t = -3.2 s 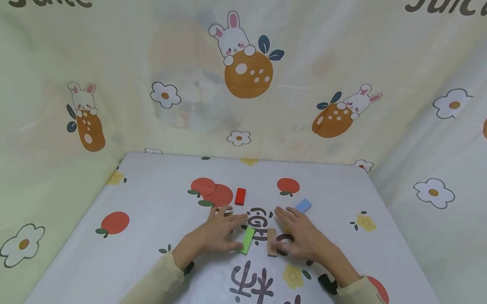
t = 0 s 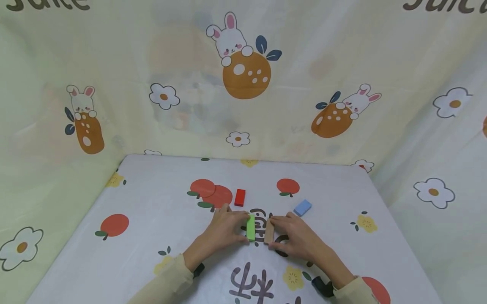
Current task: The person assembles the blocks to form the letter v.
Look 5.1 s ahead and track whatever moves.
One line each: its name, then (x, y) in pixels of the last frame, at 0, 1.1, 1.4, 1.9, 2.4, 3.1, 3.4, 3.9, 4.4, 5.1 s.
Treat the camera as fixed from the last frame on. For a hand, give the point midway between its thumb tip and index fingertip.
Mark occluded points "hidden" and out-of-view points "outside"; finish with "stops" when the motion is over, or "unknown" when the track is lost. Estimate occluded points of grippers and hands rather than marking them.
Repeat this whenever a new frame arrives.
left hand: (258, 226) (261, 222) (260, 222) (260, 223) (260, 224) (259, 224) (259, 224) (259, 225) (263, 220) (269, 225)
right hand: (275, 230) (277, 223) (276, 223) (277, 224) (277, 224) (276, 224) (276, 225) (276, 225) (276, 222) (288, 209)

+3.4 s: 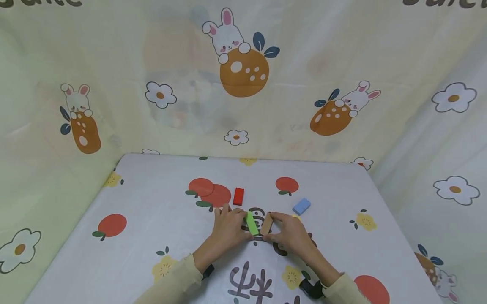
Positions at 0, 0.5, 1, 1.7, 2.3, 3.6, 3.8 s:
left hand: (258, 223) (258, 224) (262, 219) (268, 224) (270, 230) (272, 237) (272, 237)
right hand: (275, 224) (275, 224) (275, 221) (287, 208) (297, 202) (308, 203) (308, 204)

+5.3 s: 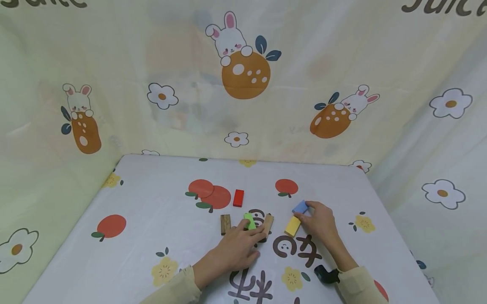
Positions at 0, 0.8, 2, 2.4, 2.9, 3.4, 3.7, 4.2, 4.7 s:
blue block: (301, 209) (298, 204) (289, 206) (287, 206) (283, 206) (280, 207) (278, 207) stops
right hand: (308, 207) (305, 202) (295, 203) (293, 203) (290, 204) (287, 204) (285, 204) (283, 205) (282, 206)

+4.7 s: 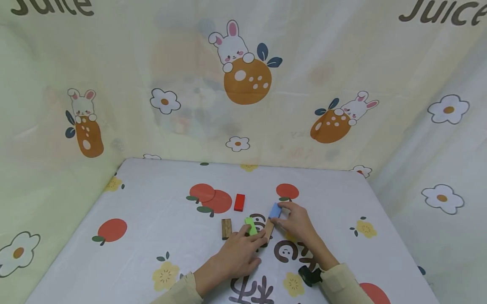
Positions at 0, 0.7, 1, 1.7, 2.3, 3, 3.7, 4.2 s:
right hand: (283, 210) (282, 211) (282, 210) (281, 210) (288, 210) (297, 218) (298, 228) (299, 229)

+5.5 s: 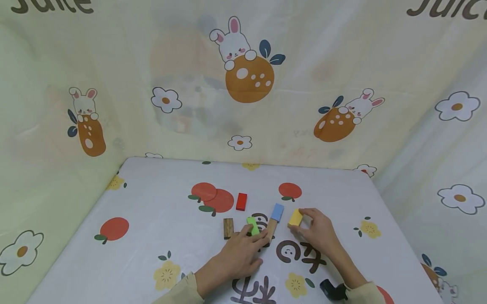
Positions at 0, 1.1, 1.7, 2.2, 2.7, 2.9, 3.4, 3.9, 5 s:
yellow block: (295, 219) (290, 210) (289, 207) (287, 204) (287, 200) (287, 199) (286, 197) stops
right hand: (301, 217) (296, 208) (294, 205) (293, 203) (294, 200) (294, 198) (292, 196) stops

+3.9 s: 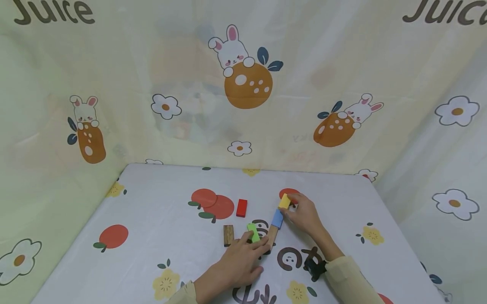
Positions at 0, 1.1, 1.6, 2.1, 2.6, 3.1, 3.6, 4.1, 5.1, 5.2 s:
right hand: (291, 201) (291, 201) (290, 201) (291, 202) (291, 202) (290, 202) (291, 202) (290, 203) (280, 221) (279, 222)

